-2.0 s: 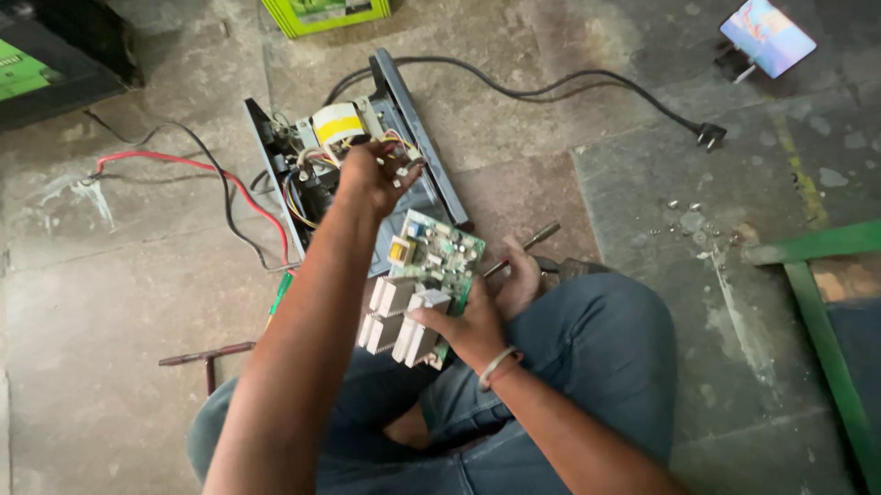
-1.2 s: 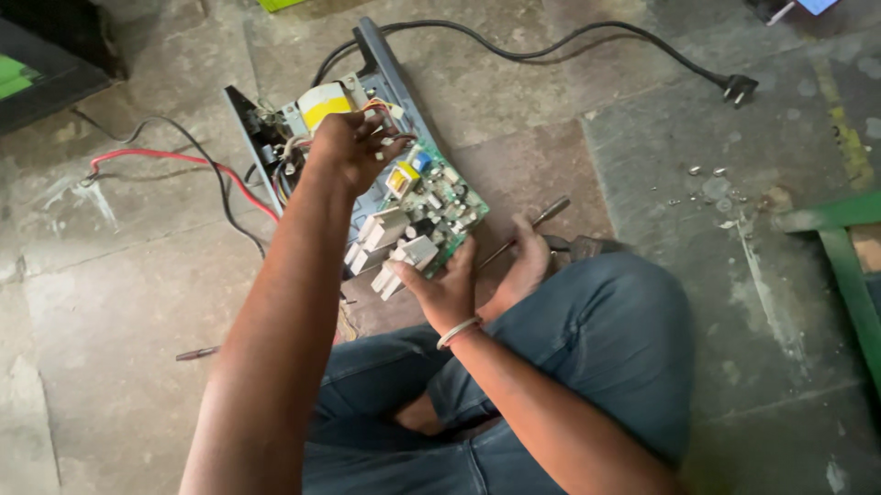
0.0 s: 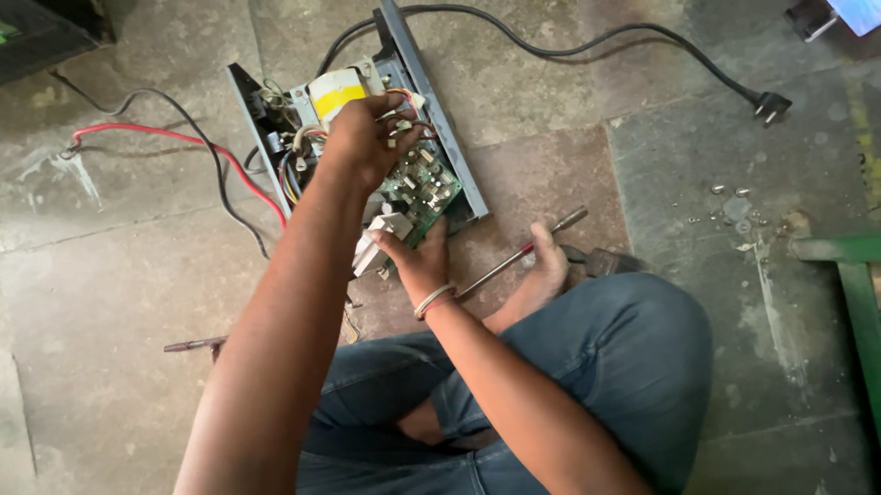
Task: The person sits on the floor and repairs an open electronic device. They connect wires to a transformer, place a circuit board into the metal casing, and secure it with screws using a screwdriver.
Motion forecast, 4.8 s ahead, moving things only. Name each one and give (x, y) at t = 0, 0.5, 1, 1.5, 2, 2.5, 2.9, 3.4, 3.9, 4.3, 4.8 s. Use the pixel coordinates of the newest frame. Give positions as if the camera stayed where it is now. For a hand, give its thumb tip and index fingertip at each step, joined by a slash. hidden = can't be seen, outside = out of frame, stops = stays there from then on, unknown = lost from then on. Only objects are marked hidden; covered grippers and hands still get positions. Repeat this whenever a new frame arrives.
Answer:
green circuit board with heat sinks: (406, 205) (411, 208) (412, 216) (419, 232) (401, 207) (397, 203) (393, 202) (398, 203) (390, 210) (380, 213) (384, 215)
bundle of coloured wires with white connectors: (406, 107) (411, 111) (416, 121) (422, 119) (423, 138) stops
left hand: (392, 99)/(402, 99) (390, 101)/(404, 100) (390, 103)/(402, 105) (396, 103)/(409, 110) (217, 232)/(227, 207) (237, 228)/(245, 214) (234, 225)/(243, 210) (230, 222)/(240, 209) (227, 224)/(236, 209) (231, 223)/(240, 209) (235, 223)/(243, 210)
right hand: (378, 236)/(409, 208) (379, 242)/(408, 211) (386, 240)/(402, 213) (406, 245)/(420, 224) (403, 220)/(415, 201) (393, 216)/(400, 211) (384, 221)/(395, 215) (391, 217)/(404, 215) (391, 250)/(402, 220) (383, 248)/(351, 223) (388, 248)/(356, 224)

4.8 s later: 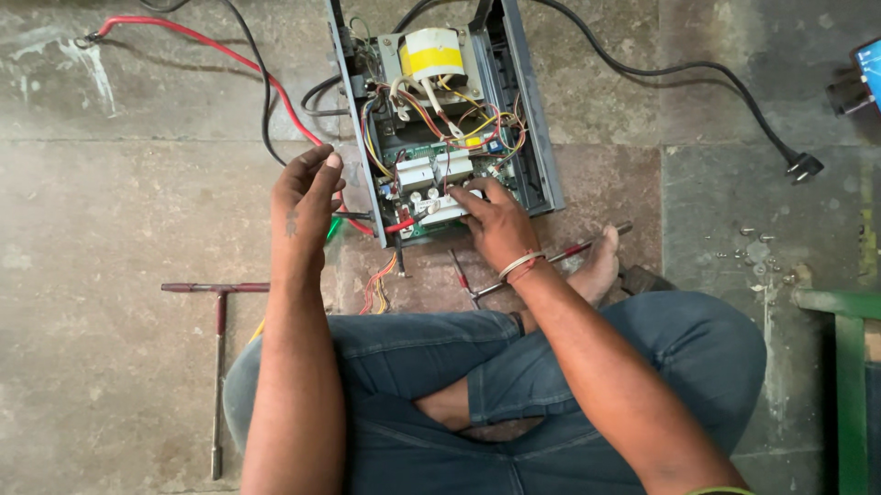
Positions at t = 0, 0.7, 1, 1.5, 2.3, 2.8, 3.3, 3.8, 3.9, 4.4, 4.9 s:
green circuit board with heat sinks: (453, 188) (450, 182) (455, 177) (466, 171) stops
left hand: (335, 159)/(331, 147) (335, 155)/(332, 143) (336, 151)/(333, 143) (342, 152)/(337, 143) (346, 155)/(340, 148) (349, 154)/(343, 147) (351, 152)/(345, 145) (350, 154)/(345, 146) (349, 150)/(345, 143) (473, 232)/(500, 236) (410, 270)/(428, 253)
right hand: (470, 220)/(449, 189) (471, 216)/(449, 183) (473, 217)/(464, 169) (748, 229)/(755, 222) (741, 259)/(747, 254) (726, 229)/(728, 222) (785, 252)/(787, 246) (752, 245)/(754, 240) (750, 248)/(750, 245) (662, 288)/(658, 273) (536, 273)/(537, 260)

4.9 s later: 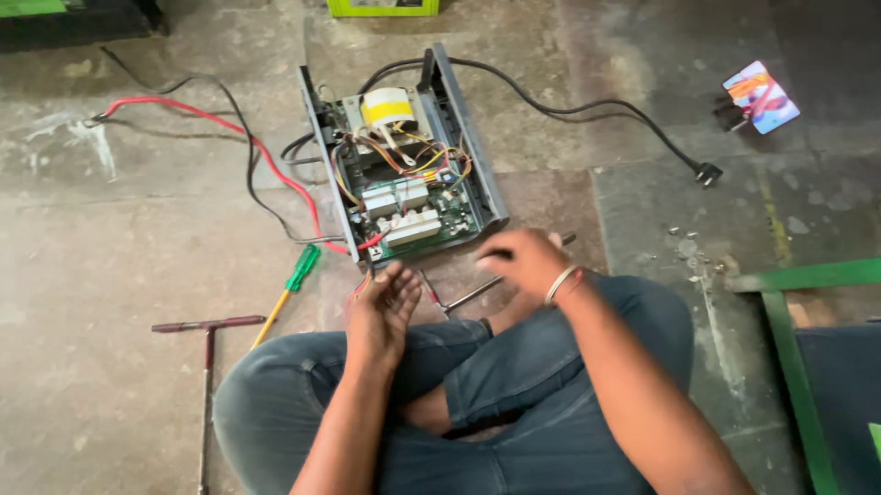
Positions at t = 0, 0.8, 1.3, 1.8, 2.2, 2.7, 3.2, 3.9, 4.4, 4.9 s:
screwdriver with green handle and yellow shaft: (279, 304) (279, 304) (279, 304) (265, 370) (306, 299) (498, 277) (493, 297) (599, 237) stops
handful of small metal screws: (391, 294) (316, 281) (289, 282) (258, 283) (313, 284) (376, 286) (433, 288) stops
left hand: (383, 282)/(398, 270) (298, 264)/(306, 238) (240, 257)/(266, 257) (222, 264)/(239, 260) (234, 308)/(225, 278) (381, 272)/(395, 250) (430, 259)/(433, 242) (425, 261)/(434, 255) (419, 260)/(426, 252) (418, 259)/(427, 251)
right hand: (483, 272)/(485, 263) (437, 288)/(446, 280) (371, 304)/(378, 302) (312, 284)/(316, 275) (342, 298)/(337, 293) (509, 302)/(519, 280) (501, 292)/(502, 283) (604, 237)/(589, 231) (611, 237)/(594, 232) (610, 236)/(596, 230)

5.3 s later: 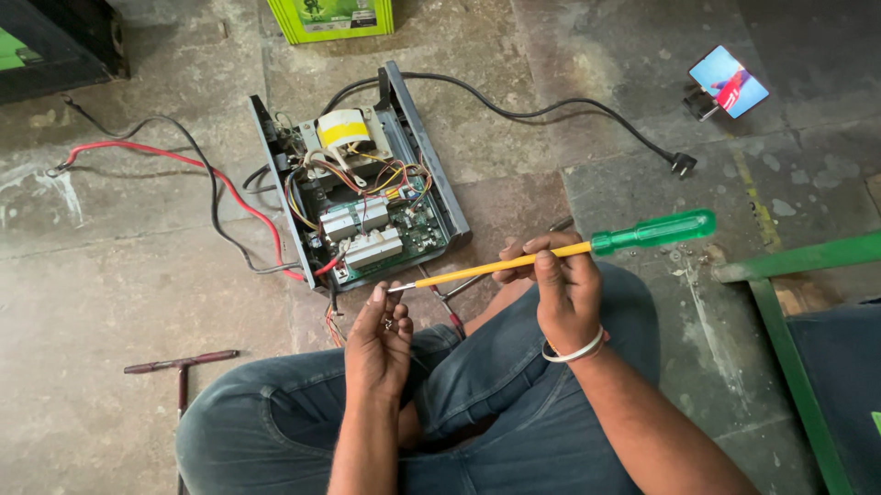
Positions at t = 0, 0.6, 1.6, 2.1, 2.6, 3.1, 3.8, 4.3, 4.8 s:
screwdriver with green handle and yellow shaft: (559, 253) (542, 256) (580, 373) (563, 398) (557, 395) (559, 389) (549, 388) stops
handful of small metal screws: (388, 325) (386, 327) (417, 328) (423, 332) hidden hidden hidden hidden (413, 319)
small metal screw: (388, 290) (381, 289) (422, 301) (429, 301) (436, 301) (438, 299) (443, 291) stops
left hand: (375, 293)/(386, 285) (369, 292)/(381, 284) (406, 300)/(417, 300) (421, 301)/(430, 310) (427, 301)/(436, 308) (430, 301)/(438, 307) (423, 301)/(440, 293) (420, 312)/(425, 287) (401, 305)/(410, 287)
right hand: (542, 254)/(529, 247) (509, 268)/(504, 253) (456, 334)/(444, 317) (453, 344)/(438, 320) (452, 336)/(437, 321) (454, 328)/(439, 317) (458, 322)/(442, 312) (455, 323)/(443, 312) (459, 324)/(449, 310)

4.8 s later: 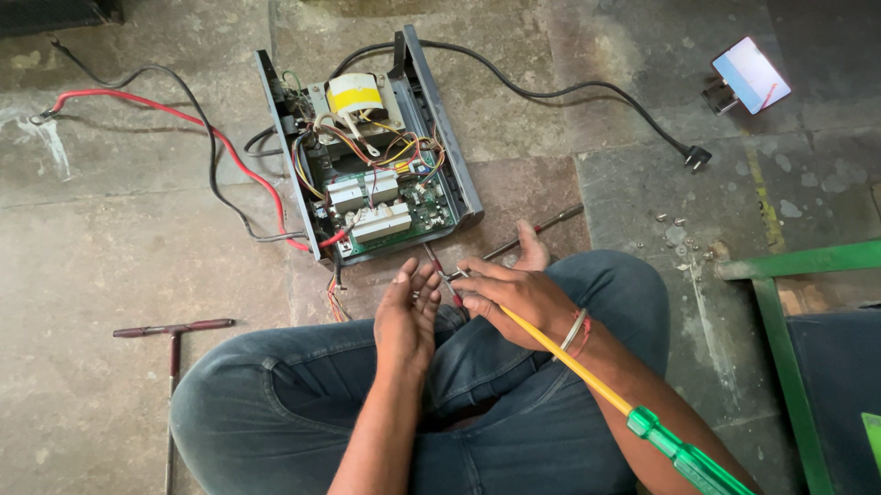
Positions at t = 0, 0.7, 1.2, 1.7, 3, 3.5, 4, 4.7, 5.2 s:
screwdriver with green handle and yellow shaft: (586, 375) (586, 375) (585, 377) (589, 378) (593, 386) (577, 383) (587, 367) (616, 227) (541, 189)
small metal screw: (457, 269) (457, 269) (457, 271) (456, 272) (455, 283) (444, 289) (467, 266) (456, 238) hidden
right hand: (471, 303)/(461, 288) (470, 304)/(461, 287) (472, 305)/(462, 289) (471, 307)/(457, 291) (473, 311)/(458, 297) (463, 319)/(448, 303) (483, 300)/(471, 284) (475, 233)/(462, 236) (433, 229)/(425, 235)

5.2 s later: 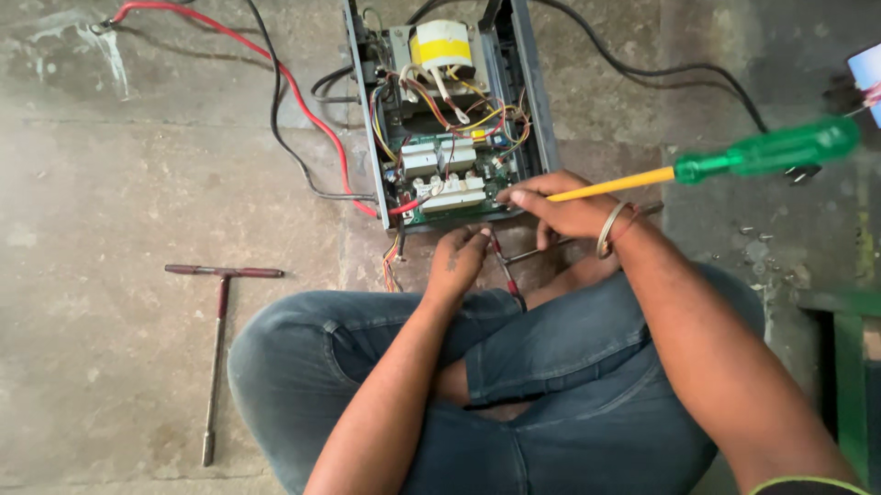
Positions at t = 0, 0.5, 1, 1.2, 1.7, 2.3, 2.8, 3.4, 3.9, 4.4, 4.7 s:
screwdriver with green handle and yellow shaft: (652, 176) (587, 213) (554, 224) (552, 232) (540, 223) (498, 204) (472, 211) (454, 206) (447, 206) (441, 173) (425, 176)
left hand: (485, 230)/(492, 235) (423, 233)/(433, 227) (425, 226)/(436, 222) (426, 224)/(436, 223) (431, 225)/(435, 225) (422, 221)/(441, 223) (447, 232)/(445, 196) (437, 227)/(443, 207) (429, 230)/(431, 217) (435, 196)/(427, 194) (425, 194)/(415, 192)
right hand: (514, 198)/(499, 202) (455, 212)/(439, 217) (446, 196)/(431, 204) (445, 196)/(433, 204) (437, 197)/(428, 206) (418, 193)/(433, 205) (419, 202)/(421, 191) (420, 211)/(424, 194) (433, 223)/(441, 221) (471, 184)/(471, 168) (434, 189)/(412, 151)

